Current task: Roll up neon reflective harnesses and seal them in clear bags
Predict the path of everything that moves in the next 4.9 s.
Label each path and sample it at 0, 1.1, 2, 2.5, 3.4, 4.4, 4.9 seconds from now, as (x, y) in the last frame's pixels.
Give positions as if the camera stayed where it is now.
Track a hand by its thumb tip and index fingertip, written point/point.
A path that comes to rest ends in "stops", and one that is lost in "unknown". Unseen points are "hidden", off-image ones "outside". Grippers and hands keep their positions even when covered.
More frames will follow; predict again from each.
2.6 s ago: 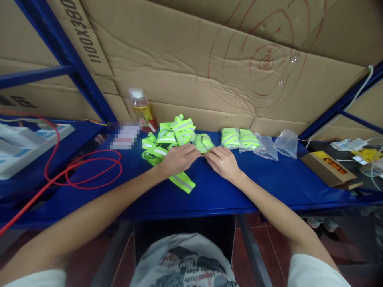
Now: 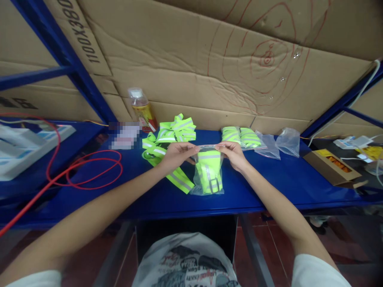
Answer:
clear bag with rolled neon harness: (209, 171) (207, 176) (204, 183) (206, 184) (206, 184) (210, 182) (211, 176)
left hand: (202, 149)/(199, 151) (204, 153)/(200, 155) (205, 157)/(200, 159) (207, 155)/(201, 162) (201, 156)/(195, 163) (203, 155)/(196, 162) (199, 152)/(189, 160)
right hand: (213, 148)/(214, 148) (210, 151)/(210, 152) (206, 153)/(204, 155) (206, 154)/(205, 156) (205, 154)/(205, 155) (206, 154)/(205, 155) (211, 149)/(210, 150)

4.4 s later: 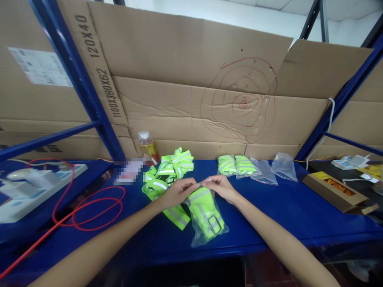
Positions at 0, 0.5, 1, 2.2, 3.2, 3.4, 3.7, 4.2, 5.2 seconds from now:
clear bag with rolled neon harness: (206, 214) (207, 207) (207, 205) (205, 217) (210, 205) (210, 184) (213, 169) (200, 177) (203, 174)
left hand: (199, 185)/(193, 193) (195, 183)/(186, 191) (195, 179)/(188, 188) (198, 187)/(188, 195) (199, 197)/(197, 191) (199, 190)/(197, 175) (198, 188)/(193, 170) (198, 181)/(195, 182) (190, 174)/(194, 166)
right hand: (201, 184)/(201, 185) (206, 178)/(206, 180) (206, 178)/(206, 179) (201, 184)/(199, 189) (209, 173)/(207, 181) (222, 162)/(217, 167) (227, 160)/(222, 163) (218, 165)/(216, 162) (209, 182)/(202, 174)

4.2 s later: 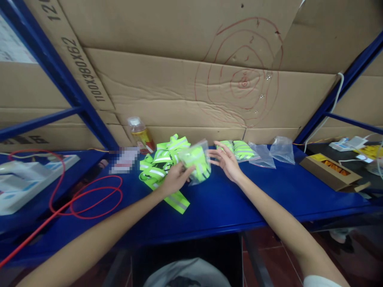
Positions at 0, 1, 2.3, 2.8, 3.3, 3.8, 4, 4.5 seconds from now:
clear bag with rolled neon harness: (197, 163) (199, 160) (201, 153) (201, 153) (201, 153) hidden hidden hidden
neon reflective harness with black buckle: (160, 179) (160, 179) (160, 181) (184, 176) (182, 170) (186, 170) (190, 147) (184, 145)
left hand: (195, 168)/(192, 168) (186, 160)/(190, 153) (177, 159)/(169, 168) (186, 177)/(186, 169) (179, 158)/(179, 153) (187, 144)/(194, 146) (173, 111)/(182, 110) (156, 108)/(160, 98)
right hand: (215, 150)/(213, 147) (207, 168)/(199, 160) (181, 215)/(169, 198) (209, 150)/(209, 159) unknown

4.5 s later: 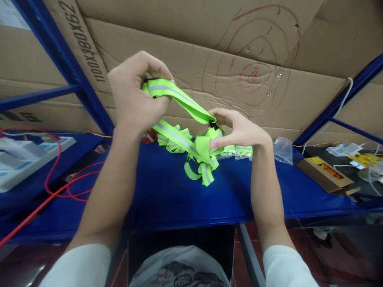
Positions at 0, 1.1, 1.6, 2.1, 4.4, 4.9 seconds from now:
neon reflective harness with black buckle: (194, 136) (193, 125) (189, 140) (192, 124) (193, 137) (180, 124)
left hand: (166, 94)/(173, 83) (140, 74)/(132, 84) (178, 96)/(179, 91) (177, 98)/(174, 82) (197, 88)/(204, 85) (159, 73)/(163, 62)
right hand: (208, 146)/(206, 129) (249, 92)/(244, 97) (210, 126)/(212, 127) (197, 126)/(197, 100) (206, 122)/(202, 128) (243, 149)/(238, 148)

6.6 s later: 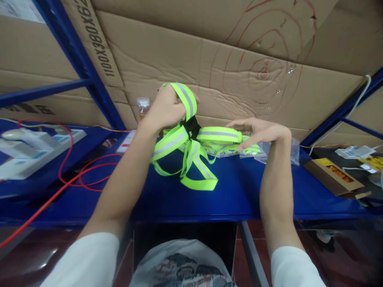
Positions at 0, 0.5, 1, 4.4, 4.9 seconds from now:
neon reflective harness with black buckle: (189, 140) (191, 144) (200, 147) (266, 118) (271, 107)
left hand: (197, 106)/(198, 105) (215, 99)/(206, 106) (222, 118)/(210, 120) (198, 141)/(196, 137) (196, 113)/(189, 120)
right hand: (239, 150)/(226, 131) (205, 143)/(206, 138) (211, 145)/(209, 140) (308, 91)/(296, 91) (318, 74)/(304, 82)

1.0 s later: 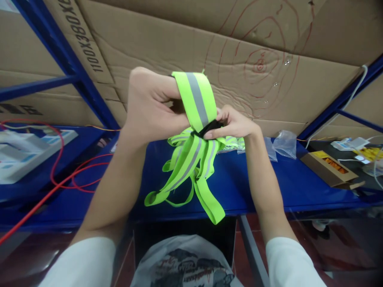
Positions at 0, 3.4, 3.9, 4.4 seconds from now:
neon reflective harness with black buckle: (194, 143) (262, 112) (267, 101) (275, 102)
left hand: (216, 113)/(204, 115) (194, 138)/(193, 133) (191, 109)/(185, 117) (189, 124)/(188, 124)
right hand: (206, 142)/(205, 136) (305, 82)/(293, 82) (316, 64)/(301, 73) (333, 72)/(318, 74)

